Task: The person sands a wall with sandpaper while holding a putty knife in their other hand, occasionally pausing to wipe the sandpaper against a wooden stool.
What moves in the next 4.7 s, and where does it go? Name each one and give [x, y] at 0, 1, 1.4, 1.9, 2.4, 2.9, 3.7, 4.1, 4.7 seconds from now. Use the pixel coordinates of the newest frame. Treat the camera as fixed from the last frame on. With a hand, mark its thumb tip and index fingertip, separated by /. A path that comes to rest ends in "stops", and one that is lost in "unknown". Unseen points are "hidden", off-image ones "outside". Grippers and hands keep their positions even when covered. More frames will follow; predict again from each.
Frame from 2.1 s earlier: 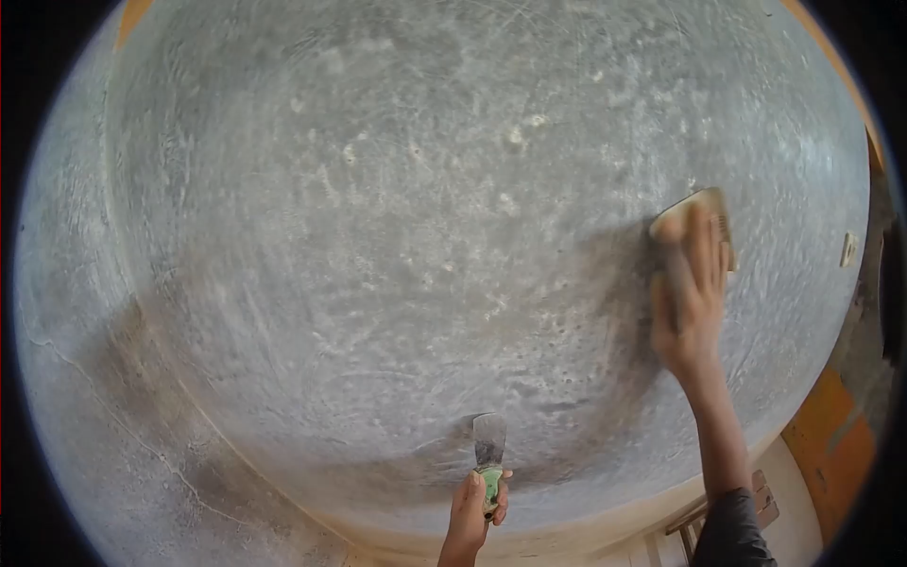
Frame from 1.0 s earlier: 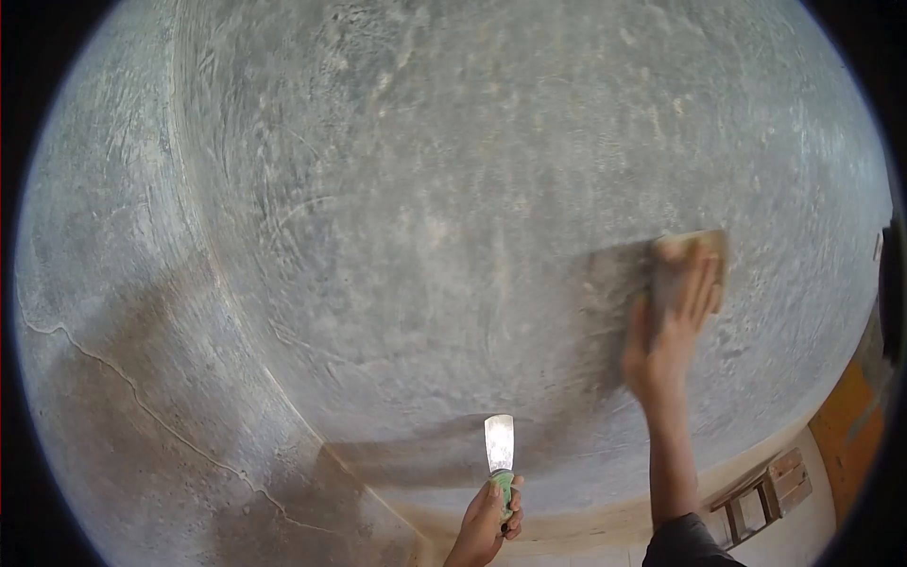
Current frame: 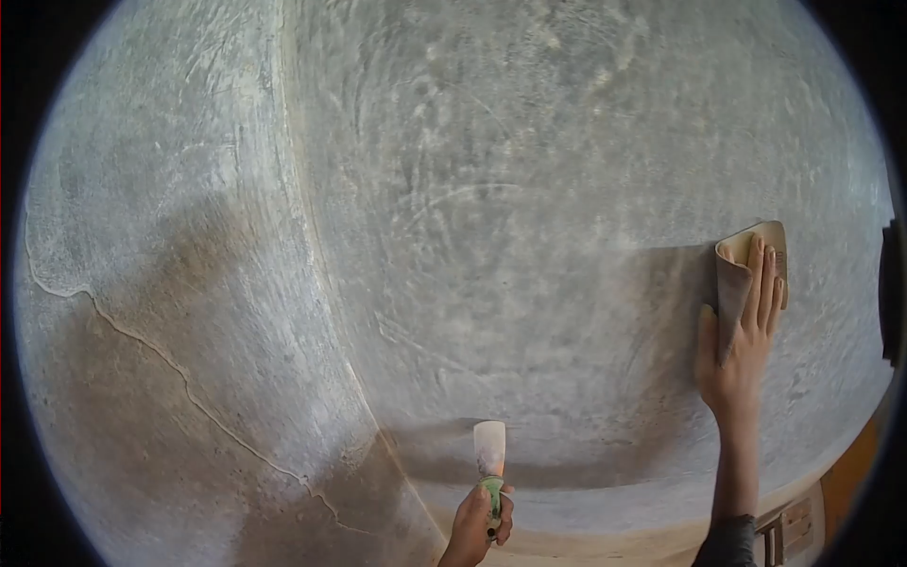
folded sandpaper sheet: [748, 272] [468, 459] [514, 483] [619, 453] [629, 433] [591, 470] [622, 443] [623, 438] [575, 479]
green-handled putty knife: [490, 475] [396, 453] [461, 458] [514, 465] [530, 468] [519, 464] stops
left hand: [481, 487]/[507, 491] [397, 464]/[423, 469] [449, 465]/[472, 474] [503, 471]/[519, 481] [522, 477]/[539, 484] [507, 473]/[527, 480] stops
right hand: [714, 305]/[724, 252] [453, 469]/[461, 441] [495, 485]/[518, 464] [578, 450]/[620, 432] [584, 446]/[617, 419] [557, 468]/[595, 447] [577, 445]/[619, 425] [578, 442]/[620, 422] [550, 476]/[587, 460]

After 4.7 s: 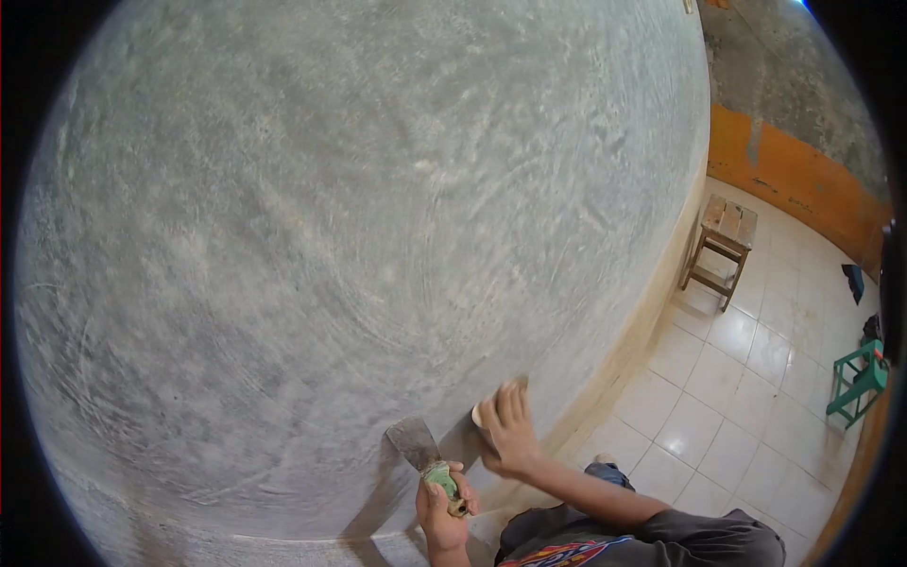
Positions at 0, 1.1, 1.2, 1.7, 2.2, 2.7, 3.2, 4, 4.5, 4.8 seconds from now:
folded sandpaper sheet: [495, 411] [552, 328] [553, 325] [582, 266] [625, 219] [629, 228] [648, 217] [673, 168] [678, 149] [674, 171]
green-handled putty knife: [431, 466] [502, 396] [508, 392] [537, 380] [548, 361] [553, 343] [580, 331] [649, 242] [655, 222] [654, 218]
left hand: [428, 484]/[454, 468] [502, 411]/[527, 395] [506, 410]/[533, 393] [540, 399]/[562, 400] [547, 380]/[569, 384] [550, 358]/[571, 362] [571, 340]/[593, 349] [643, 245]/[661, 254] [648, 224]/[667, 235] [646, 220]/[664, 231]
right hand: [473, 431]/[483, 390] [540, 364]/[530, 324] [543, 361]/[535, 319] [551, 305]/[554, 257] [587, 246]/[611, 203] [599, 256]/[622, 224] [630, 216]/[638, 211] [660, 173]/[671, 155] [666, 149]/[676, 140] [662, 176]/[673, 157]

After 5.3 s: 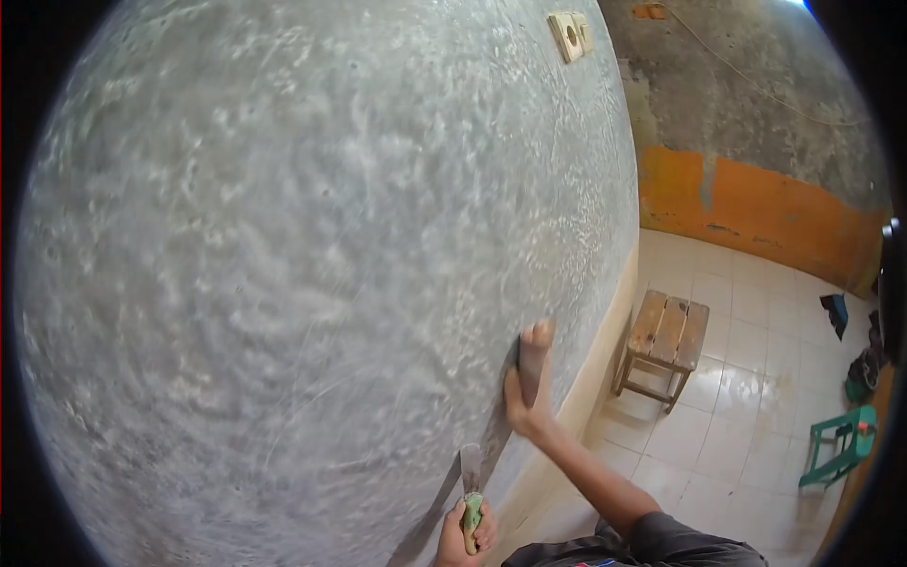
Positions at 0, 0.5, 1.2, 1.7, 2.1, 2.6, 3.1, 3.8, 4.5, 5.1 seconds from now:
folded sandpaper sheet: [533, 361] [582, 270] [557, 353] [597, 203] [582, 170] [606, 191] [624, 216] [637, 200] [637, 165] [614, 104]
green-handled putty knife: [472, 495] [525, 440] [539, 386] [542, 362] [570, 310] [602, 272] [608, 248] [614, 222] [637, 172] [632, 151]
left hand: [456, 499]/[471, 515] [512, 447]/[537, 451] [527, 395]/[549, 404] [529, 372]/[553, 381] [566, 318]/[587, 323] [597, 277]/[619, 278] [602, 250]/[622, 260] [612, 223]/[624, 232] [641, 171]/[646, 180] [641, 151]/[637, 157]
right hand: [503, 386]/[523, 347] [550, 299]/[571, 259] [543, 357]/[552, 311] [563, 224]/[567, 204] [577, 191]/[573, 163] [594, 217]/[592, 185] [608, 233]/[613, 212] [620, 215]/[626, 204] [633, 177]/[625, 153] [617, 125]/[609, 100]

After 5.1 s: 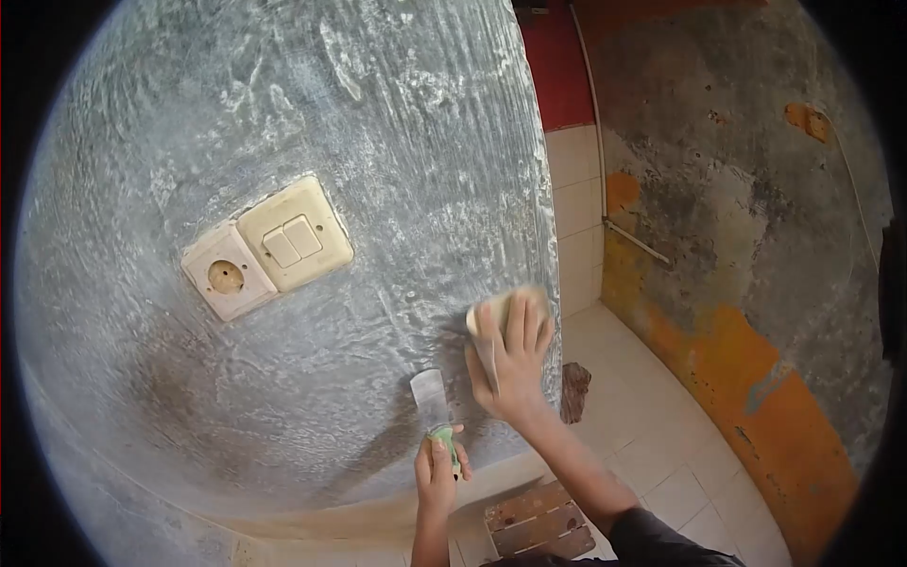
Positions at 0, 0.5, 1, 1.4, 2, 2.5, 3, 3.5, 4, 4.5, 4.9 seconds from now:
folded sandpaper sheet: [503, 326] [479, 348] [466, 358] [469, 354] [394, 360] [357, 345] [273, 378] [222, 394] [181, 406] [167, 398] [181, 412]
green-handled putty knife: [438, 424] [500, 392] [500, 393] [514, 374] [494, 374] [508, 369] [480, 388] [396, 412] [325, 423] [292, 432] [285, 444]
left hand: [438, 439]/[459, 430] [494, 418]/[510, 409] [500, 411]/[500, 399] [513, 408]/[483, 373] [427, 371]/[388, 344] [393, 347]/[335, 339] [325, 374]/[268, 357] [275, 404]/[230, 379] [202, 410]/[170, 392] [185, 399]/[155, 381] [182, 402]/[147, 387]
right hand: [469, 367]/[481, 321] [467, 414]/[468, 365] [488, 410]/[480, 364] [522, 383]/[502, 367] [501, 377]/[489, 372] [514, 379]/[499, 376] [473, 400]/[467, 386] [386, 424]/[384, 411] [318, 437]/[321, 423] [296, 444]/[292, 434] [284, 462]/[289, 453]

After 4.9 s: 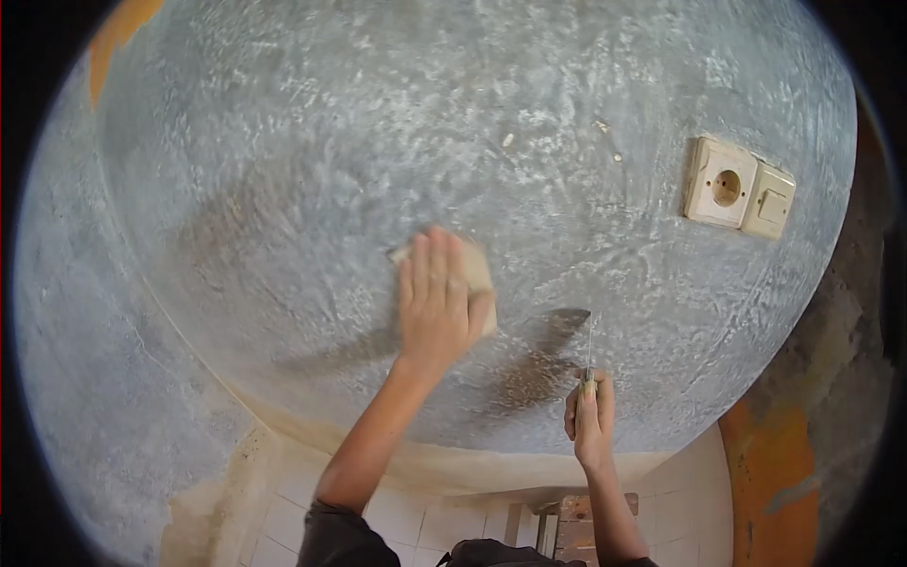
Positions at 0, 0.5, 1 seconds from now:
folded sandpaper sheet: [451, 281] [389, 312] [295, 299]
green-handled putty knife: [590, 369] [534, 358] [414, 343]
left hand: [452, 268]/[409, 222] [400, 309]/[369, 269] [310, 301]/[278, 267]
right hand: [593, 388]/[575, 379] [525, 377]/[532, 366] [395, 356]/[396, 345]

